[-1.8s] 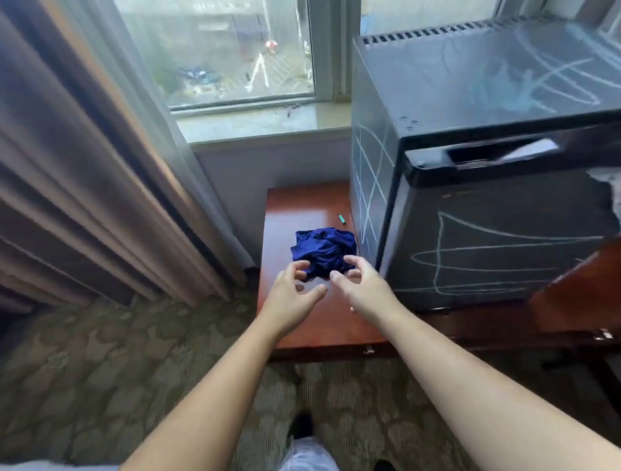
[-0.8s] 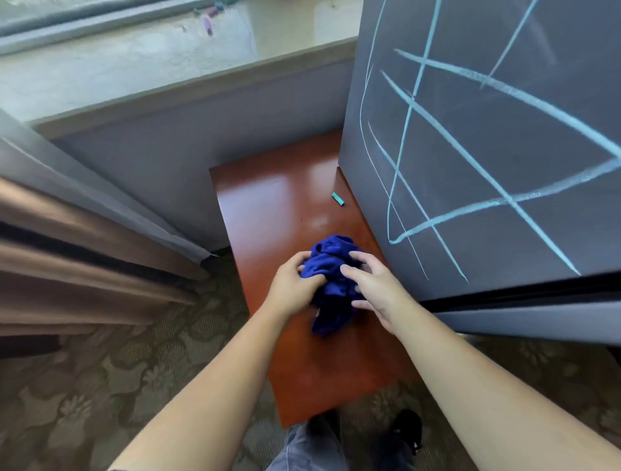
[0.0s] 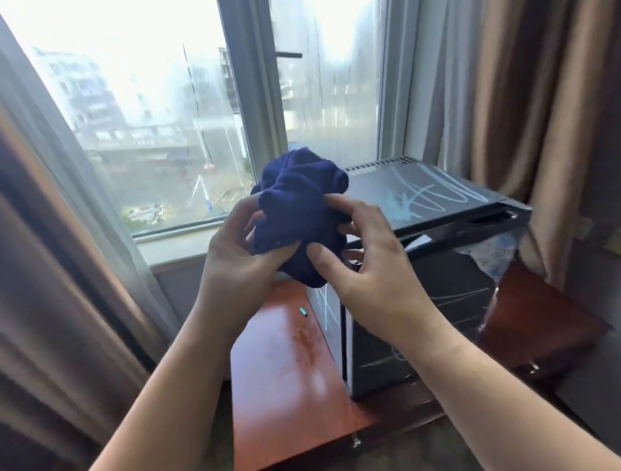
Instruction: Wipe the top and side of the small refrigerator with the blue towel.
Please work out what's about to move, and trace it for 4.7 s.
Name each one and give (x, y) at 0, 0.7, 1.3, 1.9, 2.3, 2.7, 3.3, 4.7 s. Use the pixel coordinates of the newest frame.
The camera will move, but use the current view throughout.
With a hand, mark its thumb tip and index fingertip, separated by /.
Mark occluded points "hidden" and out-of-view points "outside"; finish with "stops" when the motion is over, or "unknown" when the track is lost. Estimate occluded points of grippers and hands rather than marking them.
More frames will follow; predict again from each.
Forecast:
blue towel: (300, 212) (445, 191) (441, 216) (433, 178) (427, 186) (446, 187) (357, 176) (371, 175)
left hand: (298, 243)/(286, 208) (430, 216)/(429, 181) (437, 208)/(432, 179) (425, 166)/(421, 162) (423, 181)/(421, 174) (456, 193)/(439, 169) (360, 184)/(356, 172) (379, 185)/(371, 175)
right hand: (314, 247)/(323, 198) (466, 183)/(462, 174) (453, 218)/(433, 186) (442, 170)/(425, 156) (440, 189)/(417, 167) (456, 194)/(437, 168) (360, 185)/(351, 164) (382, 180)/(371, 164)

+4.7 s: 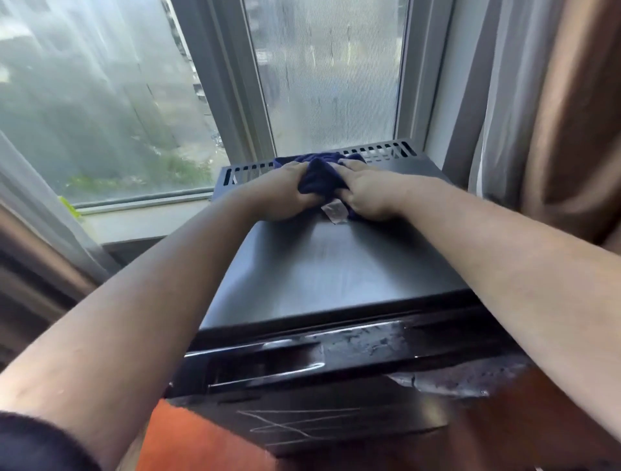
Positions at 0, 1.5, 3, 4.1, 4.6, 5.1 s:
blue towel: (321, 178) (220, 279) (261, 161) (406, 139) (405, 148) (396, 220)
left hand: (323, 200)/(323, 176) (214, 309)/(223, 282) (253, 172)/(257, 163) (402, 152)/(394, 134) (394, 165)/(392, 149) (379, 240)/(378, 215)
right hand: (335, 189)/(329, 158) (232, 289)/(230, 243) (270, 176)/(271, 150) (419, 150)/(409, 123) (415, 161)/(407, 140) (406, 244)/(395, 216)

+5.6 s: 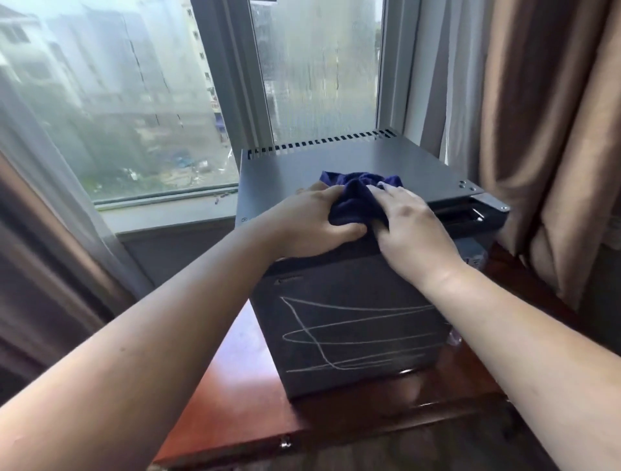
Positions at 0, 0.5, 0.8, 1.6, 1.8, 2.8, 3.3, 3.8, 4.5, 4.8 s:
blue towel: (357, 199) (336, 235) (323, 254) (313, 369) (321, 392) (341, 386) (389, 317) (409, 308) (452, 339) (413, 362)
left hand: (362, 222)/(361, 196) (325, 269)/(316, 228) (314, 309)/(301, 267) (297, 407)/(303, 373) (305, 430)/(312, 394) (326, 387)/(324, 387) (373, 325)/(372, 324) (397, 305)/(387, 298) (437, 346)/(425, 346) (388, 369)/(383, 369)
right hand: (375, 217)/(364, 186) (363, 262)/(347, 219) (355, 296)/(333, 258) (347, 399)/(322, 369) (348, 430)/(327, 396) (360, 378)/(363, 383) (415, 312)/(412, 322) (433, 305)/(424, 311) (468, 326)/(467, 331) (429, 359)/(431, 362)

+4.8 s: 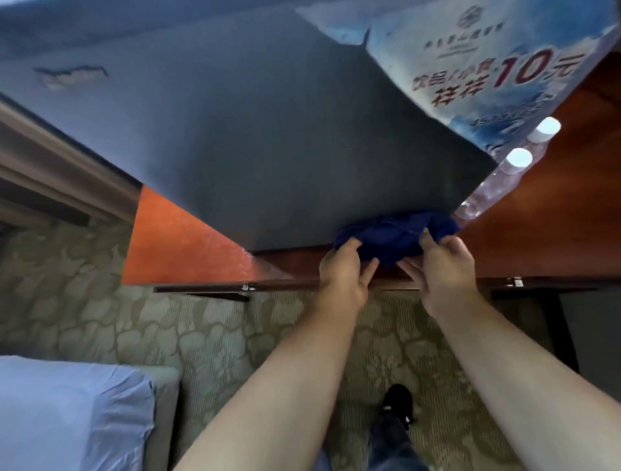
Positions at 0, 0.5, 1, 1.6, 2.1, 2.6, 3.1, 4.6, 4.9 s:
blue towel: (394, 236) (319, 242) (453, 210) (261, 140) (14, 86) hidden outside outside outside
left hand: (357, 240)/(353, 238) (291, 230)/(293, 230) (417, 222)/(407, 208) (185, 179)/(201, 151) outside unknown
right hand: (416, 235)/(418, 239) (349, 236)/(362, 246) (491, 203)/(489, 211) (328, 116)/(345, 130) (78, 70)/(117, 75) unknown

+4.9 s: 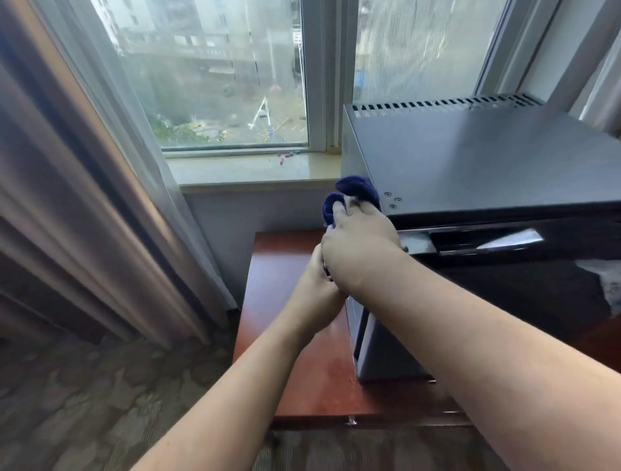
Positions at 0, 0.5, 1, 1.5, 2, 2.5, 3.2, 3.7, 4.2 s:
blue towel: (349, 201) (350, 279) (341, 318) (337, 315) (349, 279) (362, 238) (341, 155) (335, 148) (345, 258)
left hand: (354, 271)/(345, 242) (341, 326)/(341, 296) (329, 343)/(336, 323) (343, 317)/(349, 323) (358, 279)/(351, 270) (365, 244)/(350, 214) (342, 154)/(343, 149) (338, 150)/(338, 146) (340, 269)/(344, 243)
right hand: (333, 244)/(332, 221) (330, 306)/(335, 287) (326, 338)/(317, 319) (325, 332)/(317, 320) (342, 329)/(341, 319) (345, 315)/(337, 309) (301, 196)/(329, 174) (305, 178)/(332, 174) (352, 285)/(346, 276)

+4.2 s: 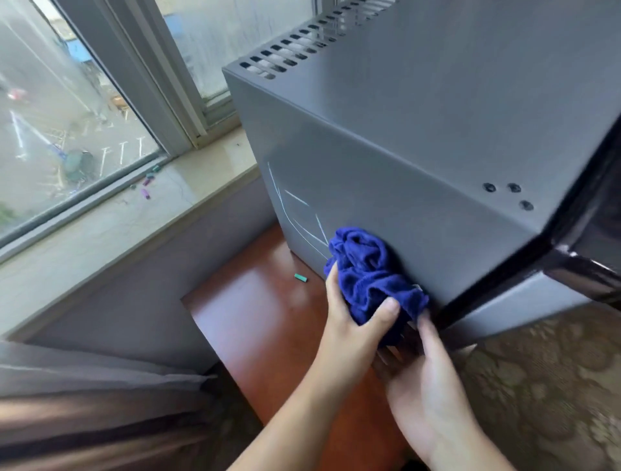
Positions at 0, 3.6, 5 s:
blue towel: (373, 279) (332, 281) (282, 242)
left hand: (393, 302)/(351, 259) (317, 278)/(325, 280) (269, 249)/(280, 237)
right hand: (413, 307)/(385, 296) (342, 296)/(345, 285) (285, 258)/(286, 242)

